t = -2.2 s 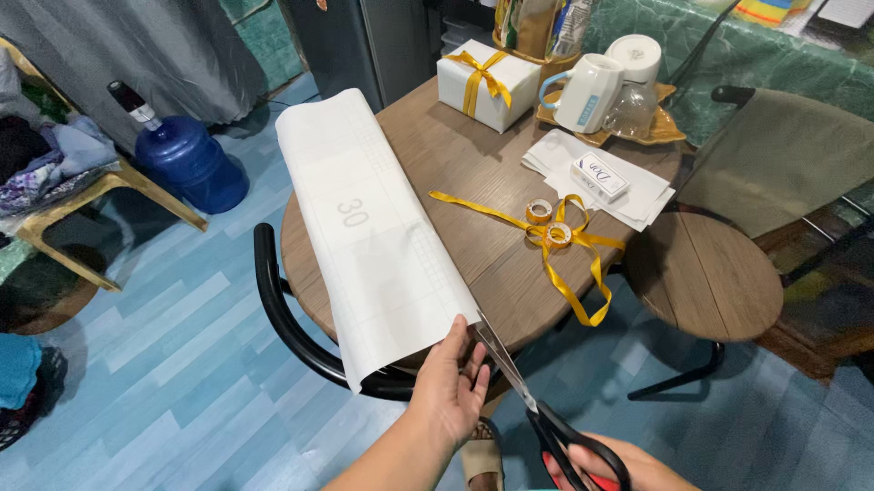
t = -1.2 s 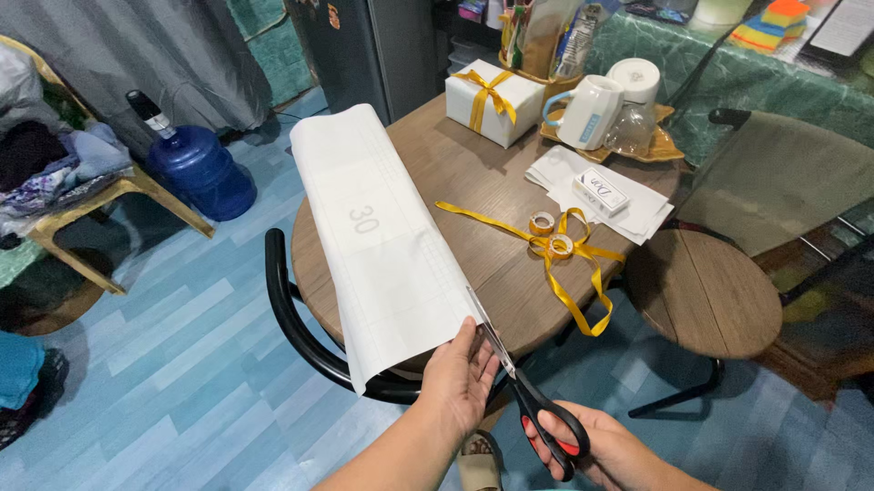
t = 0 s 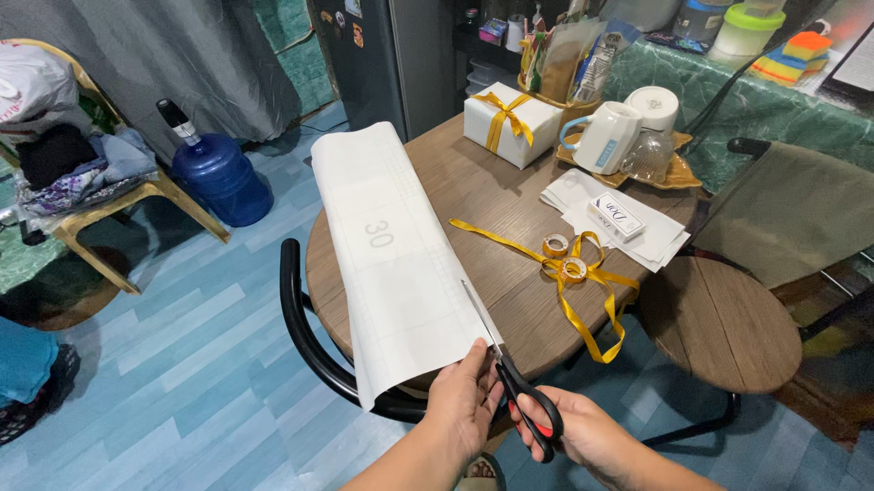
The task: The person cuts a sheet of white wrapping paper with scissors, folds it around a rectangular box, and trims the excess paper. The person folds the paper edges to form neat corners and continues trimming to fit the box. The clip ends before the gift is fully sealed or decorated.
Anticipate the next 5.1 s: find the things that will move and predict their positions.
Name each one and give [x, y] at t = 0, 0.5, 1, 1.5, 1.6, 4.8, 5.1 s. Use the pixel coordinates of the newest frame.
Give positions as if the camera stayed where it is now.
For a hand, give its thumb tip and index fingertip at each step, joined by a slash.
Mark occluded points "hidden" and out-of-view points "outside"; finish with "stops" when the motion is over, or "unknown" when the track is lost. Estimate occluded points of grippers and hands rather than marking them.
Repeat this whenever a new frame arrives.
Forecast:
black and red scissors: [500, 357] [500, 344] [494, 328] [487, 318] [487, 316] hidden [477, 469]
left hand: [478, 340]/[485, 351] [480, 344]/[487, 354] [478, 346]/[489, 359] [479, 346]/[490, 363] [480, 344]/[490, 362] [367, 281]/[366, 274] [375, 344]/[386, 360]
right hand: [527, 395]/[518, 417] [520, 376]/[511, 397] [511, 355]/[505, 380] [503, 343]/[495, 369] [503, 343]/[495, 368] unknown

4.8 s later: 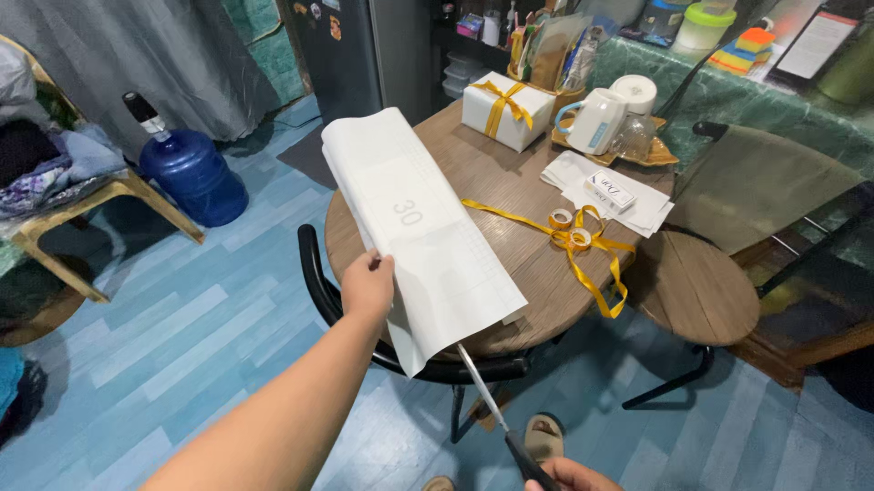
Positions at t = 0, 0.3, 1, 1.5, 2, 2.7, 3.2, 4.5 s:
black and red scissors: hidden [504, 426] [474, 396] [472, 397] [463, 380] [452, 360] [449, 346] [432, 313]
left hand: [389, 260]/[385, 254] [398, 320]/[409, 336] [433, 338]/[439, 347] [433, 341]/[441, 346] [433, 346]/[441, 349] [437, 346]/[441, 353] [436, 346]/[440, 354] [439, 346]/[449, 352]

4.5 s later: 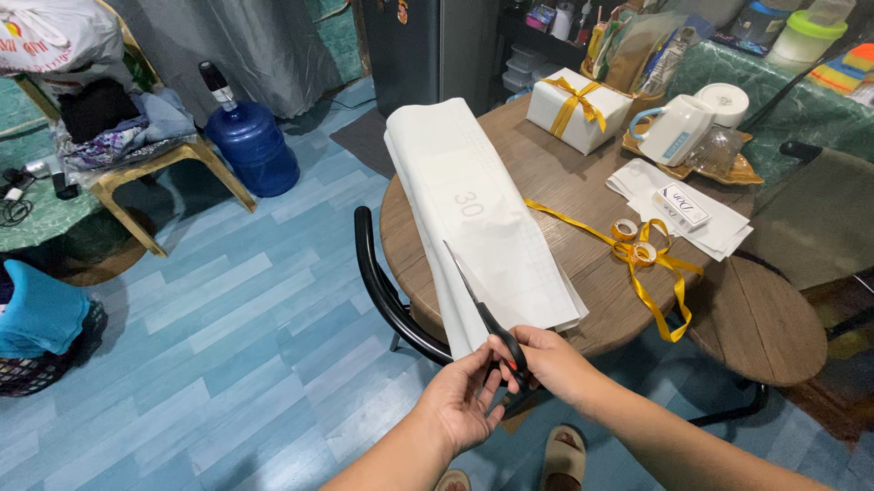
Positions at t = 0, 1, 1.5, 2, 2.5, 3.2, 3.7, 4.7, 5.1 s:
black and red scissors: [482, 310] [476, 302] [515, 355] [573, 393] [630, 337] [593, 273] [591, 280] [605, 299] [608, 312]
white wrapping paper folded around a box: [474, 217] [474, 216] [472, 218] [473, 219] [474, 218] [464, 217] [450, 204] [462, 187] [462, 187]
left hand: [483, 344]/[492, 351] [477, 346]/[484, 360] [418, 274]/[440, 233] [419, 278]/[442, 236] [424, 266]/[439, 232] [492, 237]/[487, 203] [490, 205]/[475, 177] [480, 222]/[486, 198] [468, 202]/[471, 186]
right hand: [497, 337]/[497, 358] [486, 328]/[492, 352] [534, 389]/[536, 413] [595, 434]/[583, 447] [624, 366]/[625, 382] [610, 309]/[621, 292] [605, 316]/[624, 302] [616, 339]/[636, 328] [619, 350]/[639, 349]

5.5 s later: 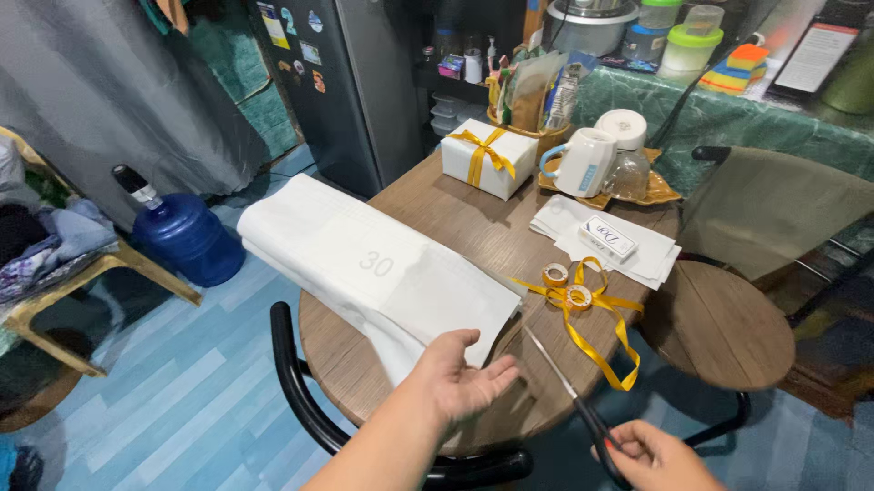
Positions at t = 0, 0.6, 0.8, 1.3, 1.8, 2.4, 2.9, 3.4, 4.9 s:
black and red scissors: [578, 402] [577, 419] [578, 416] [517, 447] [437, 410] [410, 383] [408, 378] [414, 376] [433, 357]
white wrapping paper folded around a box: [373, 271] [371, 269] [371, 269] [371, 269] [366, 265] [364, 262] stops
left hand: [470, 335]/[480, 364] [463, 330]/[465, 341] [459, 333]/[462, 343] [402, 317]/[418, 319] [417, 323]/[419, 326] [427, 330]/[428, 331] [429, 327]/[432, 331] [432, 330]/[435, 334] [432, 329]/[434, 338]
right hand: [604, 449]/[608, 441] [612, 467]/[607, 461] [616, 466]/[610, 473] outside [450, 437]/[418, 477] [406, 399]/[374, 409] [401, 393]/[373, 403] [401, 392]/[377, 419] [418, 372]/[411, 395]

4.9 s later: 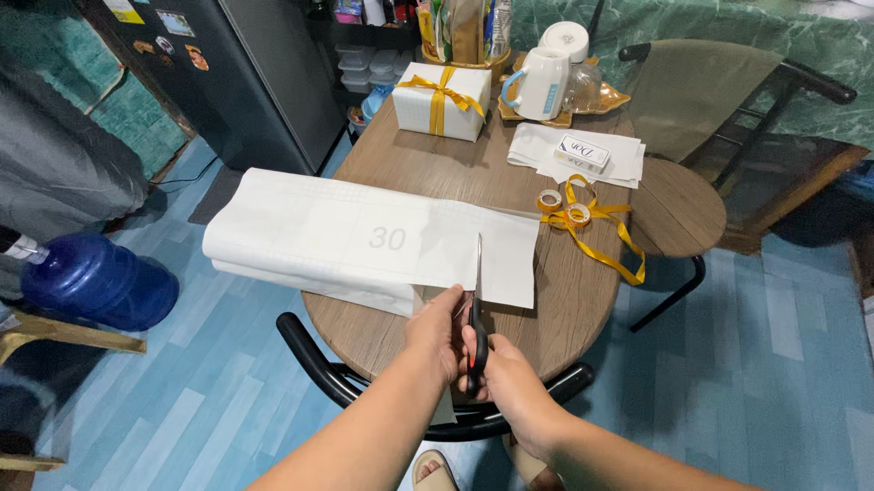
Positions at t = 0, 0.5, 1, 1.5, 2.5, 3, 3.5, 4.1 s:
black and red scissors: [477, 311] [477, 297] [477, 283] [481, 277] [629, 210] [562, 135] [584, 136] [551, 146]
small white paper offcut: hidden hidden hidden [508, 250] [512, 251] [579, 300] [535, 137] [562, 146]
left hand: [455, 287]/[460, 294] [456, 287]/[461, 296] [456, 286]/[461, 296] [456, 287]/[460, 294] [546, 338]/[528, 274] [567, 333]/[564, 318] [556, 158]/[549, 142] [563, 179]/[553, 165]
right hand: [470, 329]/[466, 353] [470, 311]/[464, 341] [470, 303]/[466, 328] [473, 293]/[472, 319] [614, 262]/[627, 259] [575, 174]/[594, 137] [575, 162]/[590, 148] [578, 165]/[580, 136]

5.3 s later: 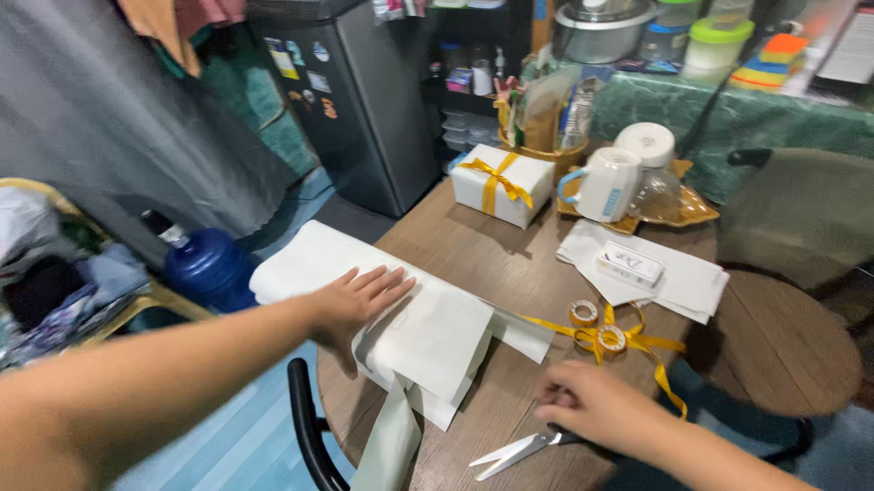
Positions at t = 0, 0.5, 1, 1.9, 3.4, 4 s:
white wrapping paper folded around a box: [376, 314] [380, 314] [378, 331] [367, 335] [356, 335] [355, 336]
left hand: [343, 379]/[412, 282] [337, 364]/[441, 295] [379, 387]/[443, 292] [387, 365]/[383, 325] [438, 335]/[435, 266] [453, 334]/[440, 272]
right hand: [544, 417]/[546, 397] [465, 486]/outside [502, 437]/[495, 435] [586, 439]/[580, 414] [481, 341]/[496, 345] [494, 340]/[497, 322]

